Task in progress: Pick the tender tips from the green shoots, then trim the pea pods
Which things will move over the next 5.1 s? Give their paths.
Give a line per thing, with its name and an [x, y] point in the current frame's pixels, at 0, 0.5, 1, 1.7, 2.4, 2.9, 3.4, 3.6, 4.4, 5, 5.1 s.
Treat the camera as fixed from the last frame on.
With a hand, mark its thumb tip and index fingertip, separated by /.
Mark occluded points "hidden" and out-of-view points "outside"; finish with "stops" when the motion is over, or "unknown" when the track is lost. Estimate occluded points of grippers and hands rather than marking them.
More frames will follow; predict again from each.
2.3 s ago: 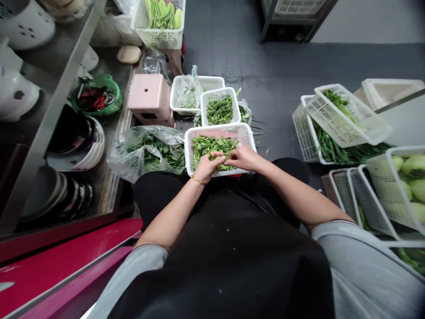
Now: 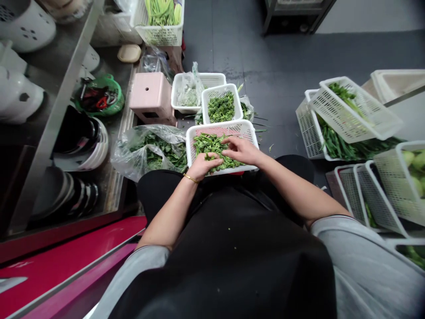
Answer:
bunch of green shoot tips: [209, 159] [219, 166] [206, 164] [212, 152] [196, 164] [213, 154] [202, 151] [208, 149] [217, 165] [220, 176] [222, 179]
left hand: [226, 161]/[221, 162] [231, 172]/[226, 170] [212, 157]/[212, 155] [224, 155]/[222, 155] [202, 153]/[201, 155] [224, 158]/[223, 152] [215, 151]/[212, 151] [221, 152]/[218, 152] [227, 164]/[227, 162] [229, 179]/[227, 178] [229, 180]/[226, 180]
right hand: [222, 155]/[222, 152] [229, 153]/[232, 158] [231, 165]/[236, 163] [226, 152]/[224, 153] [243, 169]/[247, 169] [231, 155]/[229, 153] [224, 151]/[227, 153] [219, 142]/[220, 149] [228, 166]/[233, 165] [234, 171]/[234, 166] [232, 176]/[235, 173]

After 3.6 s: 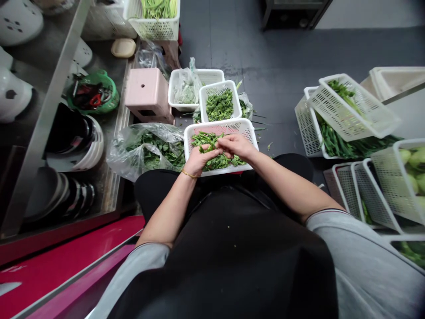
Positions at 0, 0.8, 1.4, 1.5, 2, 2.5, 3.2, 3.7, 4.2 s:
bunch of green shoot tips: [207, 149] [216, 165] [219, 177] [221, 179] [224, 180] [208, 109] hidden hidden hidden
left hand: [220, 152]/[217, 151] [226, 164]/[226, 162] [228, 179]/[226, 178] [228, 181]/[225, 180] [233, 183]/[233, 182] [216, 100]/[213, 102] [199, 156]/[199, 156] [212, 161]/[212, 161] [218, 154]/[218, 153]
right hand: [218, 142]/[219, 149] [227, 166]/[232, 165] [233, 171]/[233, 166] [231, 177]/[234, 173] [233, 177]/[238, 182] [259, 184]/[261, 190] [252, 167]/[251, 169] [238, 153]/[238, 153] [242, 154]/[239, 152]

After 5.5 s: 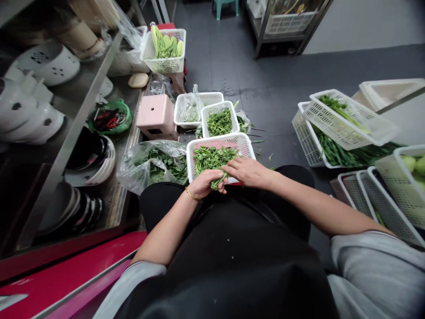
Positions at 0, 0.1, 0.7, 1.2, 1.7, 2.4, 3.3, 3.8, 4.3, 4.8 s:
bunch of green shoot tips: [216, 183] [216, 189] [194, 172] [209, 174] [218, 184] [206, 191] [218, 193] [202, 176] [217, 174] [210, 193]
left hand: [224, 174]/[227, 182] [225, 178]/[228, 187] [194, 158]/[194, 167] [218, 166]/[220, 168] [225, 176]/[226, 184] [212, 177]/[215, 184] [227, 180]/[232, 185] [211, 167]/[211, 166] [227, 180]/[223, 184] [215, 178]/[216, 188]
right hand: [232, 175]/[226, 171] [231, 181]/[230, 179] [242, 186]/[245, 180] [237, 159]/[239, 159] [228, 172]/[224, 167] [243, 175]/[247, 186] [241, 192]/[244, 196] [230, 171]/[228, 170] [230, 177]/[230, 177] [241, 200]/[246, 205]

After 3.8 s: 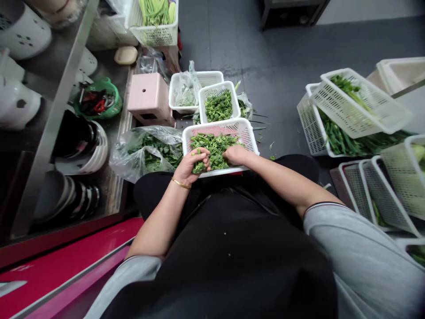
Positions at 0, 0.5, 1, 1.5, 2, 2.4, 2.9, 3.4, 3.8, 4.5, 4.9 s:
bunch of green shoot tips: [199, 166] [215, 163] [207, 184] [206, 161] [205, 162] [213, 161] [209, 169] [206, 167] [212, 173] [193, 160] [208, 151]
left hand: [208, 156]/[209, 154] [226, 169]/[221, 174] [213, 168]/[214, 178] [215, 148]/[216, 149] [214, 150]/[213, 151] [220, 148]/[219, 149] [216, 158]/[218, 158] [213, 152]/[213, 157] [221, 164]/[222, 163] [198, 146]/[201, 144] [221, 153]/[215, 149]
right hand: [230, 159]/[228, 158] [229, 166]/[229, 166] [241, 191]/[246, 196] [227, 150]/[231, 149] [234, 162]/[236, 159] [230, 148]/[227, 147] [220, 155]/[217, 155] [224, 144]/[223, 145] [220, 158]/[228, 161] [227, 162]/[228, 159] [214, 143]/[217, 153]

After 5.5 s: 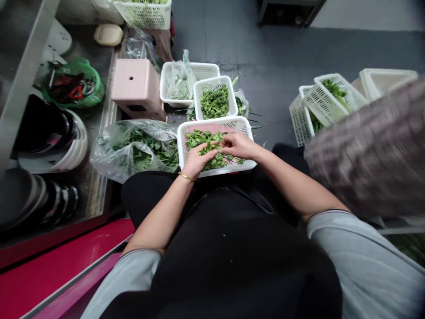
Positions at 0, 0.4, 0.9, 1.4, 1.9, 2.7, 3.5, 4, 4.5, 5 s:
bunch of green shoot tips: [207, 151] [203, 151] [200, 141] hidden hidden hidden hidden hidden hidden hidden
bunch of green shoot tips: hidden hidden hidden hidden hidden hidden hidden hidden [211, 165] [216, 188]
green pea pod: hidden hidden hidden hidden hidden [243, 179] [222, 174] [234, 190] [221, 165] [225, 190]
left hand: [217, 150]/[215, 145] [214, 151]/[211, 147] [211, 124]/[208, 126] [212, 105]/[208, 106] [222, 151]/[221, 146] [220, 154]/[216, 154] [227, 178]/[226, 173] [229, 186]/[232, 183] [221, 163]/[218, 162] [223, 175]/[220, 179]
right hand: [222, 151]/[223, 150] [230, 155]/[231, 153] [250, 130]/[246, 130] [240, 145]/[239, 145] [224, 149]/[224, 148] [238, 175]/[240, 174] [225, 177]/[222, 175] [239, 190]/[241, 195] [223, 171]/[227, 176] [227, 196]/[232, 198]

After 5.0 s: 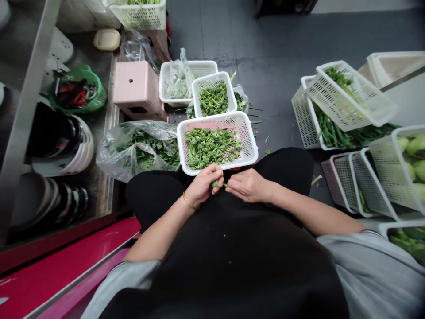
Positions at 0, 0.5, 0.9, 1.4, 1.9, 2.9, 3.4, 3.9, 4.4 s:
bunch of green shoot tips: [215, 183] [208, 155] [218, 154] [196, 149] [207, 157] [205, 163] [192, 159] [195, 161] [195, 163]
left hand: [222, 170]/[219, 174] [215, 144]/[213, 149] [218, 143]/[224, 145] [195, 138]/[204, 139] [211, 145]/[209, 150] [213, 154]/[212, 157] [192, 148]/[195, 153] [200, 146]/[202, 151] [201, 149]/[198, 156]
right hand: [227, 191]/[232, 193] [232, 154]/[230, 153] [226, 144]/[222, 144] [236, 151]/[236, 153] [230, 146]/[232, 145] [213, 149]/[213, 150] [233, 157]/[230, 156] [227, 156]/[226, 156] [229, 157]/[226, 156]

